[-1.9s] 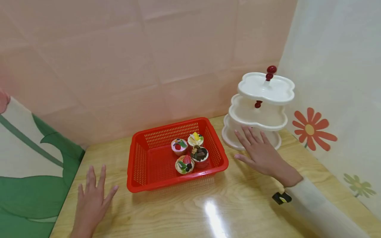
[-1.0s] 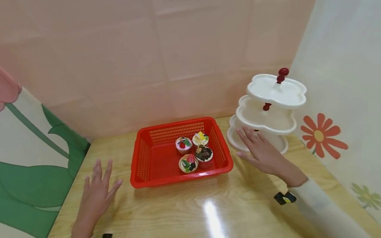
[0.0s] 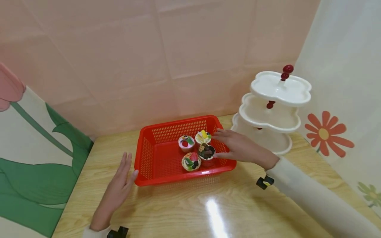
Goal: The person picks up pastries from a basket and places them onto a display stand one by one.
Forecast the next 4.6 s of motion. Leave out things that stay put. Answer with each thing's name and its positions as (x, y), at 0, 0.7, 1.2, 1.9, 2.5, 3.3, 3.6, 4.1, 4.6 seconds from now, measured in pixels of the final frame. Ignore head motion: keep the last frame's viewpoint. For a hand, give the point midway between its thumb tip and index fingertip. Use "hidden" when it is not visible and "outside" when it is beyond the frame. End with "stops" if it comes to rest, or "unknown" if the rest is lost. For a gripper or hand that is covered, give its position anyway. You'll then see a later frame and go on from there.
chocolate-topped cupcake: (207, 153) (207, 153) (207, 153) (206, 156) (205, 155) (205, 146) (207, 139) (218, 129) (229, 120)
left hand: (141, 162) (149, 163) unknown
right hand: (220, 148) (215, 152) (216, 156) (215, 157) (214, 156) (212, 146) (216, 139) (225, 130) (236, 120)

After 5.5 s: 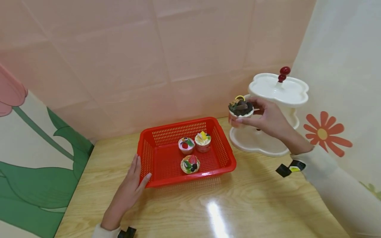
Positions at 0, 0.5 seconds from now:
chocolate-topped cupcake: (240, 111) (247, 103)
right hand: (247, 112) (254, 104)

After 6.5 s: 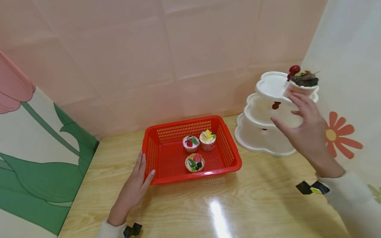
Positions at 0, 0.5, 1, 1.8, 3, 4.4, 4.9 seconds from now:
right hand: (286, 108) (256, 123) (237, 129) (221, 131) (212, 136) (214, 145) (215, 138)

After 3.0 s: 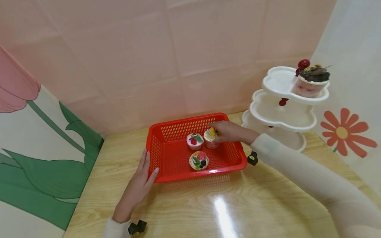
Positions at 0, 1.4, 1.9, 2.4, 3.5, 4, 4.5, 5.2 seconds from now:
cream cupcake with yellow fruit: (211, 138) (212, 142) (212, 136) (221, 134) (257, 134) (285, 135) (319, 123) (351, 105)
right hand: (217, 134) (219, 143) (220, 137) (229, 133) (267, 133) (297, 132) (335, 121) (365, 97)

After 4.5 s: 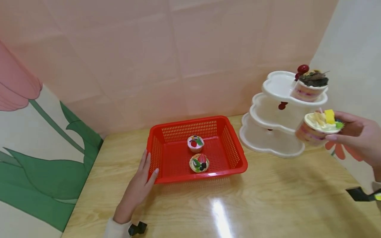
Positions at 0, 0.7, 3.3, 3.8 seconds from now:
cream cupcake with yellow fruit: (318, 126) (348, 109) hidden (321, 69)
right hand: (333, 125) (361, 102) unknown

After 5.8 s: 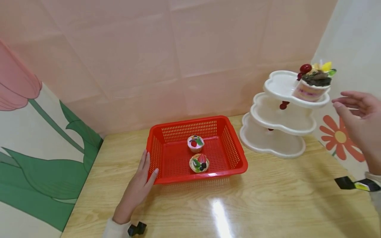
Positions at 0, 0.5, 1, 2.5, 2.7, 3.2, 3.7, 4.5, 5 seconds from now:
right hand: (347, 96) (312, 116) (270, 131) (216, 133) (211, 129) (206, 124) (204, 130) (202, 140) (202, 142)

